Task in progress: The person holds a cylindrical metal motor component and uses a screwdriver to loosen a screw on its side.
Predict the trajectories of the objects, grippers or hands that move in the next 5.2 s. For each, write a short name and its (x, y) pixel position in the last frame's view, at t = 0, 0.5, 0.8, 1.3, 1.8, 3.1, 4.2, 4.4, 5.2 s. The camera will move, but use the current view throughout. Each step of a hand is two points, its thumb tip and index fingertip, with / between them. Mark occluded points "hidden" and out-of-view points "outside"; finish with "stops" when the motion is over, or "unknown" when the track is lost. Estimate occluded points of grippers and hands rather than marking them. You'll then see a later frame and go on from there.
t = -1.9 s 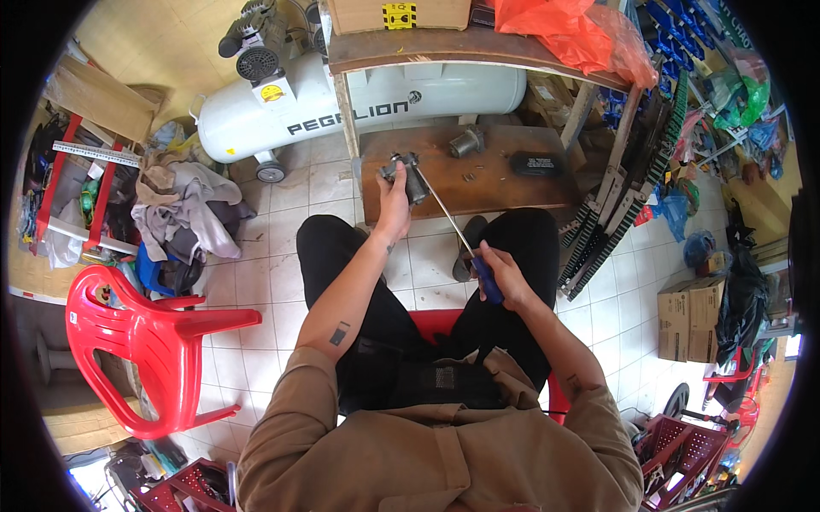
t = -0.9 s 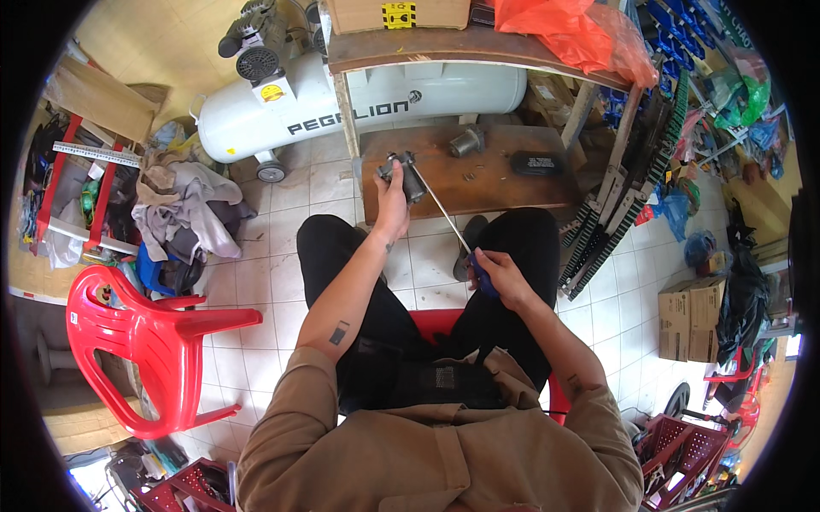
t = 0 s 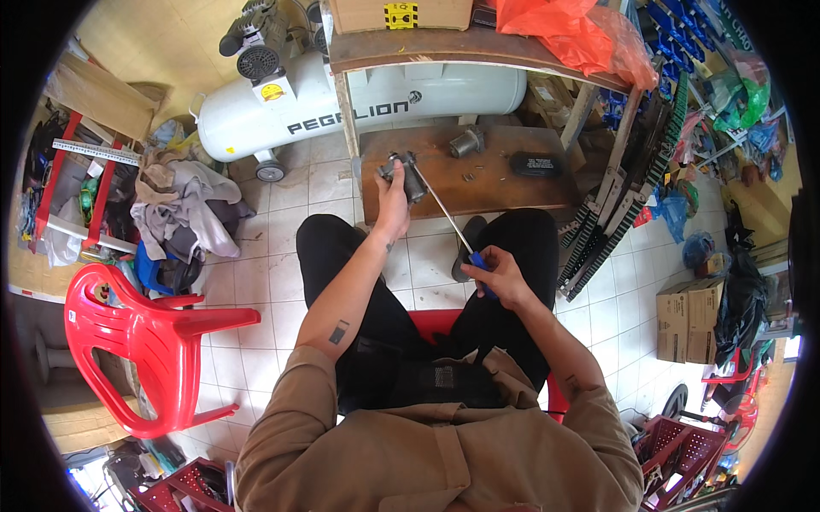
long screwdriver with blue handle: (454, 227) (453, 226) (453, 228) (455, 228) (456, 230) (455, 231) (459, 232) (456, 234) (455, 186)
dark gray cylindrical motor: (409, 178) (407, 178) (407, 178) (407, 178) (410, 179) (409, 178) (414, 179) (414, 181) (387, 181)
left hand: (397, 163)/(389, 162) (396, 163)/(391, 161) (394, 163)/(393, 162) (397, 163)/(390, 161) (398, 165)/(394, 163) (398, 165)/(394, 163) (407, 166)/(399, 168) (408, 167)/(401, 169) (363, 156)/(390, 164)
right hand: (472, 253)/(469, 265) (469, 257)/(467, 263) (470, 255)/(463, 261) (469, 259)/(473, 265) (469, 255)/(468, 260) (468, 257)/(468, 263) (476, 253)/(475, 267) (468, 256)/(464, 268) (469, 212)/(471, 211)

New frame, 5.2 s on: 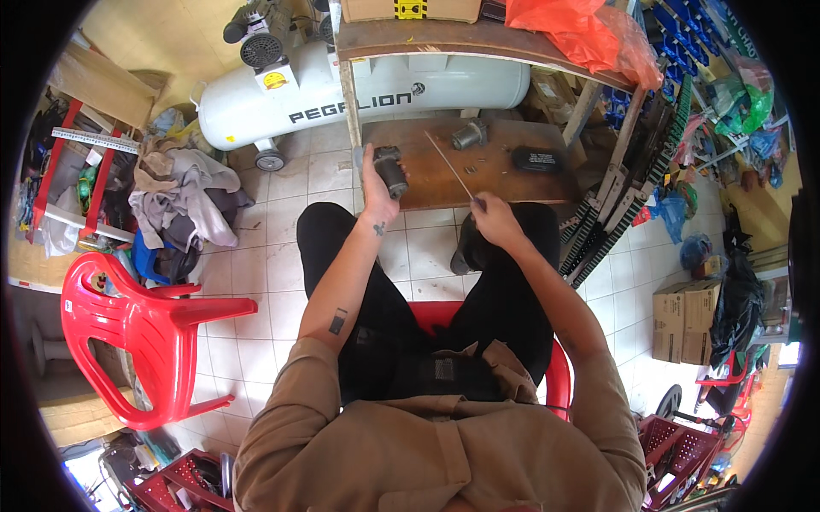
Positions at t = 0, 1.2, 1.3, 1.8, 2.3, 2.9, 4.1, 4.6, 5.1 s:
long screwdriver with blue handle: (459, 178) (435, 171) (434, 170) (448, 148) (448, 149) (475, 128) (484, 132) (450, 142) (456, 148)
silver cylindrical motor: (469, 134) (469, 134) (469, 134) (469, 134) (469, 134) (469, 134) (449, 133) (418, 184) (425, 187)
left hand: (368, 145)/(393, 154) (391, 161)/(402, 166) (395, 162)/(388, 160) (407, 176)/(383, 154) (404, 182)/(380, 156) (440, 158)/(429, 129) (454, 142)/(437, 126) (405, 156)/(428, 170) (406, 160)/(438, 177)
right hand: (471, 204)/(474, 204) (445, 194)/(452, 186) (445, 192)/(452, 186) (462, 176)/(467, 167) (462, 175)/(468, 167) (481, 156)/(483, 157) (474, 164)/(487, 171) (463, 169)/(471, 169) (467, 172)/(476, 170)

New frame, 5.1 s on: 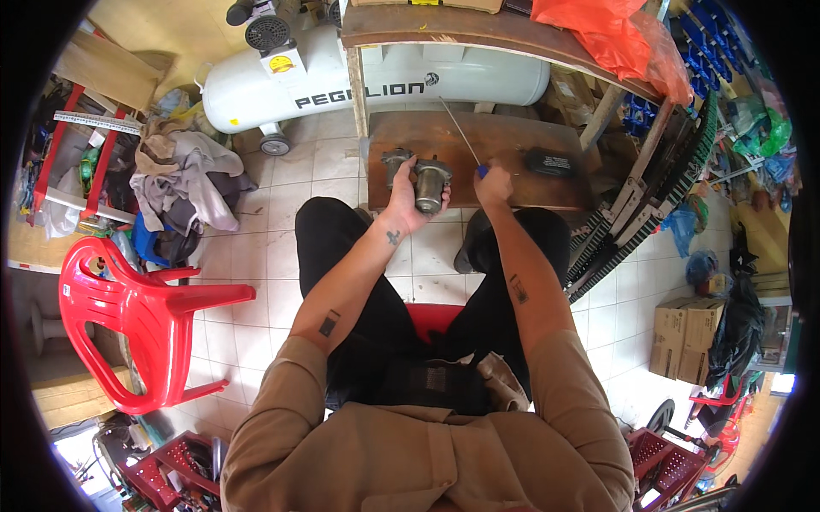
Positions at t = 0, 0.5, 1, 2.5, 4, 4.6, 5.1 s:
long screwdriver with blue handle: (466, 143) (466, 134) (464, 136) (452, 135) (438, 147) stops
left hand: (412, 156)/(445, 175) (397, 155)/(437, 166) (423, 154)/(451, 166) (435, 164)/(425, 170) stops
right hand: (477, 170)/(486, 168) (469, 165)/(478, 168) (456, 178)/(461, 180) (455, 177)/(467, 167) (452, 180)/(463, 163) (452, 180)/(466, 160) (454, 180)/(470, 157)

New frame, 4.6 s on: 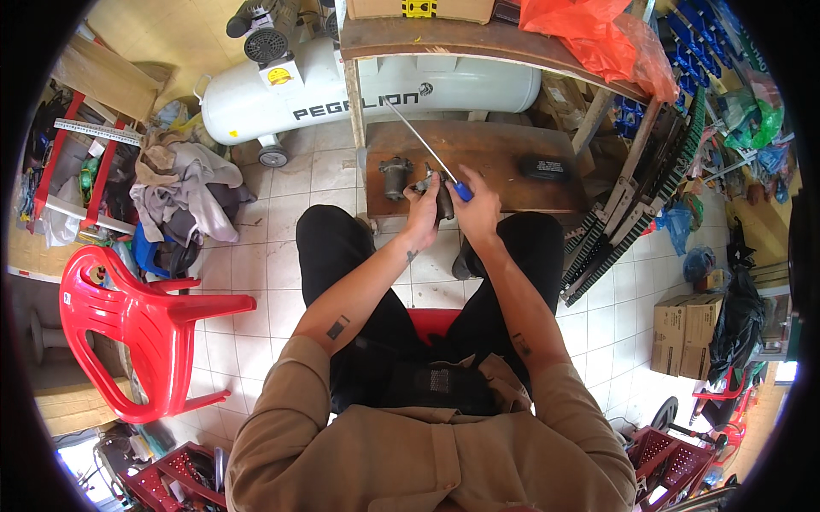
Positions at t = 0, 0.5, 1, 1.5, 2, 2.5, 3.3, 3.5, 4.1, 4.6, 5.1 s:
long screwdriver with blue handle: (433, 154) (435, 151) (437, 147) (437, 148) (436, 154) (430, 155) (467, 199) (460, 210) stops
silver cylindrical motor: (441, 196) (442, 196) (440, 197) (439, 195) (440, 195) (439, 196) (423, 177) (417, 175) stops
left hand: (434, 174)/(419, 180) (432, 172)/(420, 180) (433, 173)/(421, 180) (431, 173)/(421, 179) (432, 172)/(421, 179) (432, 173)/(421, 180) (400, 156)/(418, 160) (397, 154)/(414, 156) stops
right hand: (448, 187)/(462, 167) (450, 187)/(466, 165) (450, 186)/(464, 166) (449, 188)/(465, 164) (450, 186)/(466, 163) (448, 187)/(464, 165) (490, 243)/(494, 226) stops

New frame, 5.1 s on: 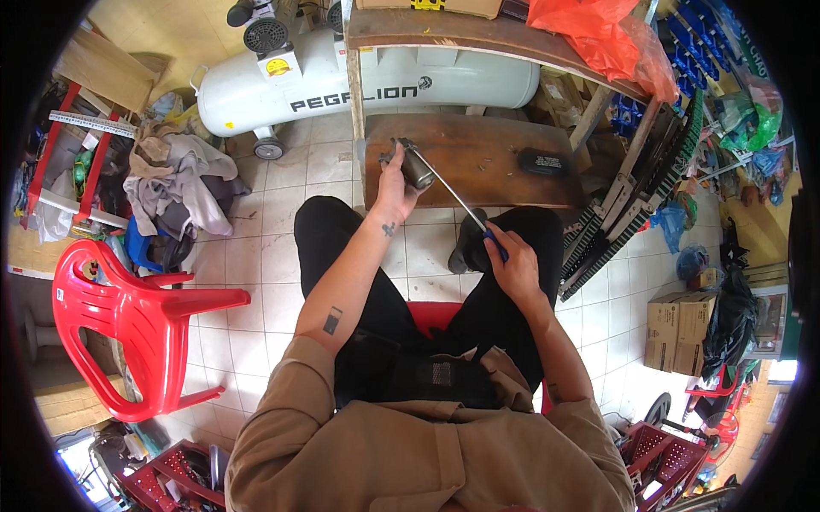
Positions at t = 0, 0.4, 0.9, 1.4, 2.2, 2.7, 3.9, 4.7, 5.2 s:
long screwdriver with blue handle: (461, 204) (461, 203) (458, 206) (455, 216) (457, 221) stops
right hand: (490, 241)/(490, 224) (487, 243)/(493, 226) (485, 248)/(488, 260) (477, 253)/(475, 262) (478, 251)/(466, 261) (476, 249)/(464, 261) (467, 260)/(471, 263) (469, 256)/(467, 263) (465, 262)/(469, 263)

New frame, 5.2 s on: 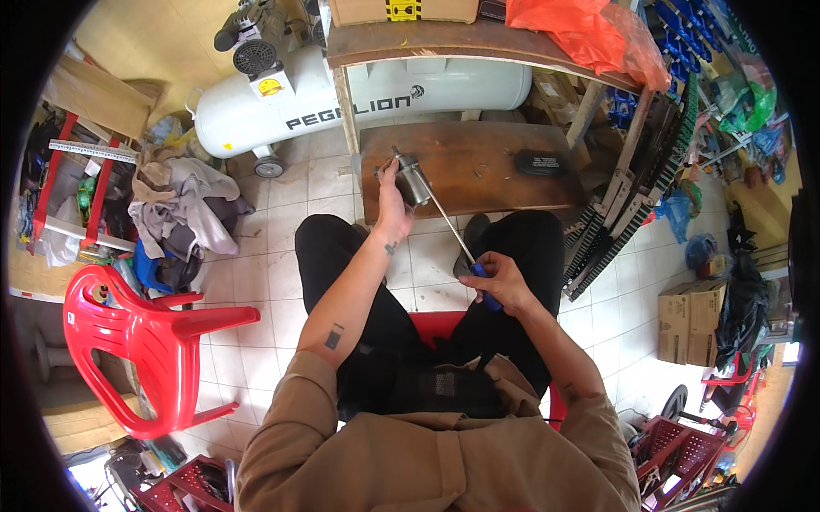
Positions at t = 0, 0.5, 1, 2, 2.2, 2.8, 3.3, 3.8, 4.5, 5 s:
right hand: (465, 271)/(469, 272) (476, 254)/(466, 266) (470, 264)/(465, 276) stops

